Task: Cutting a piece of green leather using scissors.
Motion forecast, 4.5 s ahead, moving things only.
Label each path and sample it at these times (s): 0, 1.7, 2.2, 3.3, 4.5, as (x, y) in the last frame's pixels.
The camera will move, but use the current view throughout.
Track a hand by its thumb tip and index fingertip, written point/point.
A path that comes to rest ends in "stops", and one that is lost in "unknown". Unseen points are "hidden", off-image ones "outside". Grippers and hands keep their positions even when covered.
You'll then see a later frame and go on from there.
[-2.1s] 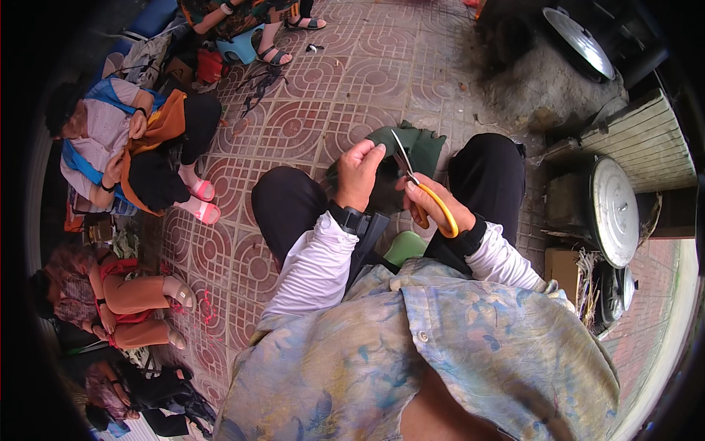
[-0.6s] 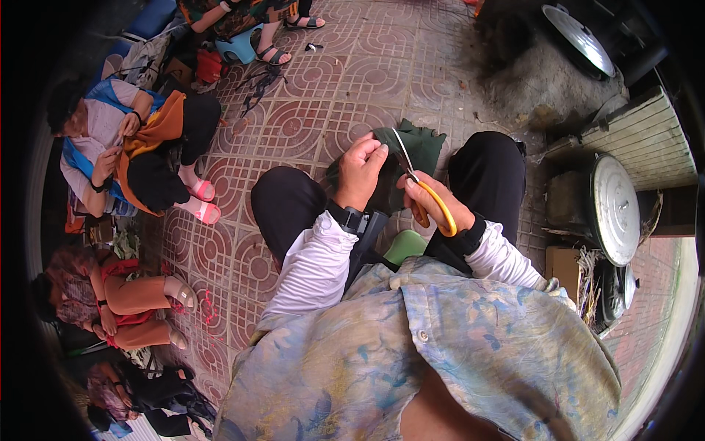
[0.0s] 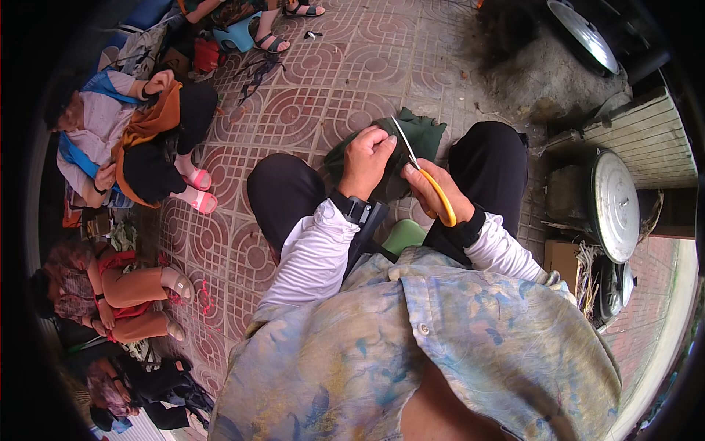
yellow-handled scissors: (423, 174) (433, 163) (399, 91) (402, 50) (401, 72)
dark green leather piece: (391, 154) (389, 152) (375, 124) (378, 110) (373, 126)
left hand: (392, 139)/(384, 138) (343, 123)/(346, 121) (346, 81)/(350, 76) (384, 127)/(383, 125) (312, 90)/(333, 85)
right hand: (406, 171)/(410, 185) (405, 169)/(412, 152) (373, 104)/(377, 85) (383, 52)/(375, 46) (384, 78)/(377, 77)

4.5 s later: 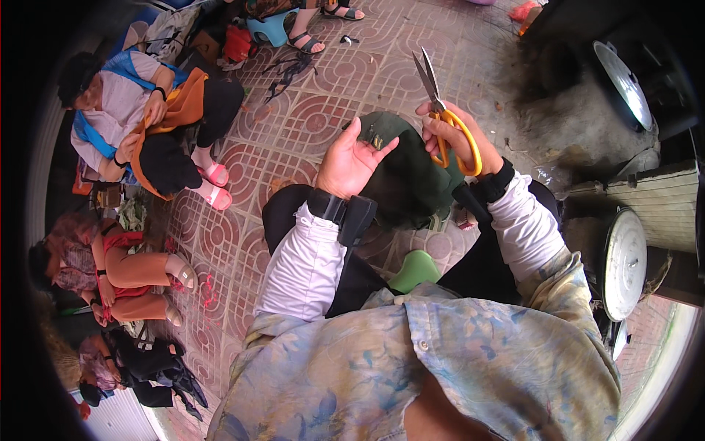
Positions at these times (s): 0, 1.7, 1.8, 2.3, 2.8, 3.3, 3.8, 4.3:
yellow-handled scissors: (444, 116) (428, 170) (427, 167) (431, 164) (432, 171) (431, 169) (424, 167) (435, 150)
dark green leather piece: (405, 168) (389, 166) (391, 168) (392, 167) (392, 166) (390, 166) (388, 166) (396, 166)
left hand: (347, 118)/(370, 116) (358, 118)/(364, 122) (362, 122)/(373, 119) (365, 122)/(374, 123) (358, 115)/(358, 118) unknown
right hand: (426, 120)/(418, 116) (419, 170)/(410, 181) (418, 167)/(409, 179) (425, 156)/(413, 173) (433, 163)/(418, 185) (429, 163)/(415, 184) (422, 164)/(409, 181) (434, 138)/(417, 160)

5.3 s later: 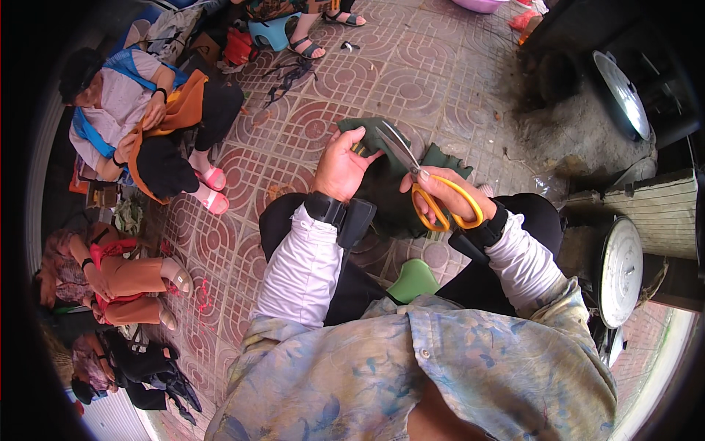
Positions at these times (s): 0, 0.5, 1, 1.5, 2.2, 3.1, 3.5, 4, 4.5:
yellow-handled scissors: (425, 181) (437, 173) (430, 184) (424, 177) (424, 176) (423, 175) (424, 173) (428, 180) (424, 179)
left hand: (355, 127)/(363, 120) (351, 126)/(365, 119) (349, 126)/(361, 118) (351, 124)/(364, 115) (368, 128)/(363, 111) (368, 130)/(367, 113) (384, 140)/(386, 126) (354, 128)/(353, 117) (360, 129)/(361, 118)
right hand: (423, 174)/(407, 192) (438, 163)/(421, 184) (430, 172)/(411, 197) (422, 174)/(406, 191) (420, 174)/(406, 190) (412, 174)/(406, 189) (411, 174)/(412, 189) (428, 176)/(410, 191) (424, 175)/(407, 191)

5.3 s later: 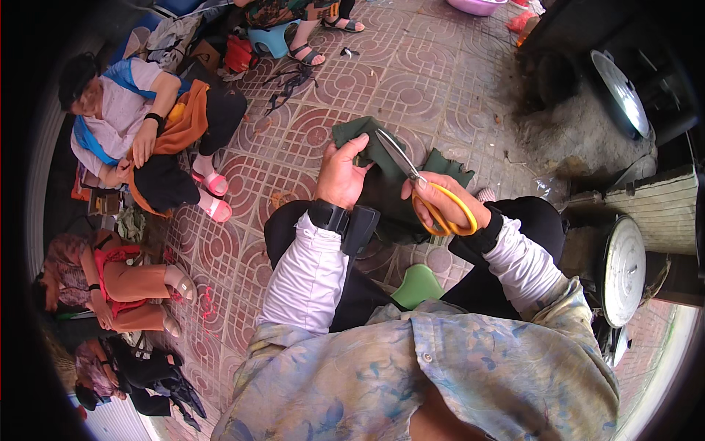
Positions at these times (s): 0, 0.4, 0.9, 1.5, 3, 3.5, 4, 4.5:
yellow-handled scissors: (424, 185) (423, 181) (422, 180) (432, 170) (424, 182) (422, 180) (418, 179) (428, 171)
left hand: (360, 135)/(361, 125) (364, 132)/(368, 121) (368, 133)/(372, 123) (352, 132)/(357, 123) (353, 133)/(356, 124) (352, 132)/(354, 123) (366, 134)/(360, 122) (375, 142)/(370, 129)
right hand: (418, 181)/(408, 200) (415, 177)/(406, 193) (414, 178)/(406, 195) (434, 160)/(414, 179) (424, 169)/(407, 194) (424, 166)/(404, 193) (413, 178)/(401, 192) (423, 164)/(410, 184)

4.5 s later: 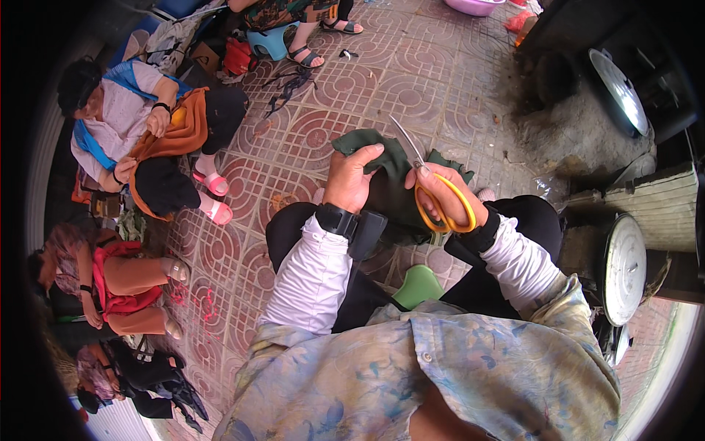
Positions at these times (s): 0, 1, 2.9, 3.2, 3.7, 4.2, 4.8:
yellow-handled scissors: (427, 176) (423, 191) (443, 155) (460, 140) (468, 136) (464, 139) (457, 140)
dark green leather piece: (391, 179) (385, 180) (390, 190) (404, 180) (411, 182) (407, 188) (418, 194)
left hand: (375, 148)/(370, 135) (360, 146)/(357, 130) (330, 148)/(343, 139) (344, 152)/(348, 141) (359, 160)/(370, 155) (365, 168)/(372, 163) (400, 183)/(404, 179)
right hand: (423, 170)/(410, 189) (424, 178)/(404, 205) (424, 157)/(420, 157) (443, 137)/(439, 139) (450, 132)/(445, 134) (447, 135)/(443, 137) (441, 138)/(440, 142)

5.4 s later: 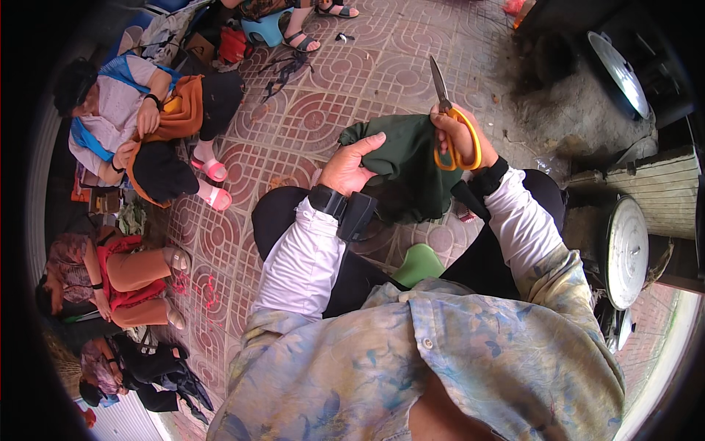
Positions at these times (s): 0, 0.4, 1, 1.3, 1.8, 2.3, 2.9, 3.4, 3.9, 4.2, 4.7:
yellow-handled scissors: (449, 116) (446, 118) (446, 120) (441, 123) (433, 170) (426, 180) (423, 177) (420, 174) (417, 170) (418, 169) (424, 176)
dark green leather piece: (405, 163) (402, 163) (398, 162) (392, 163) (388, 163) stops
left hand: (379, 137)/(385, 134) (375, 128)/(384, 126) (370, 124)/(373, 122) (362, 119)/(368, 119) (358, 112)/(369, 116) (362, 113)/(372, 119) (373, 128)/(377, 118) unknown
right hand: (432, 116)/(433, 119) (432, 119)/(430, 122) (431, 123)/(432, 128) (427, 123)/(422, 129) (434, 155)/(416, 180) (422, 167)/(405, 192) (423, 165)/(404, 188) (421, 161)/(401, 185) (414, 166)/(399, 180) (416, 162)/(403, 180) (428, 165)/(407, 188)

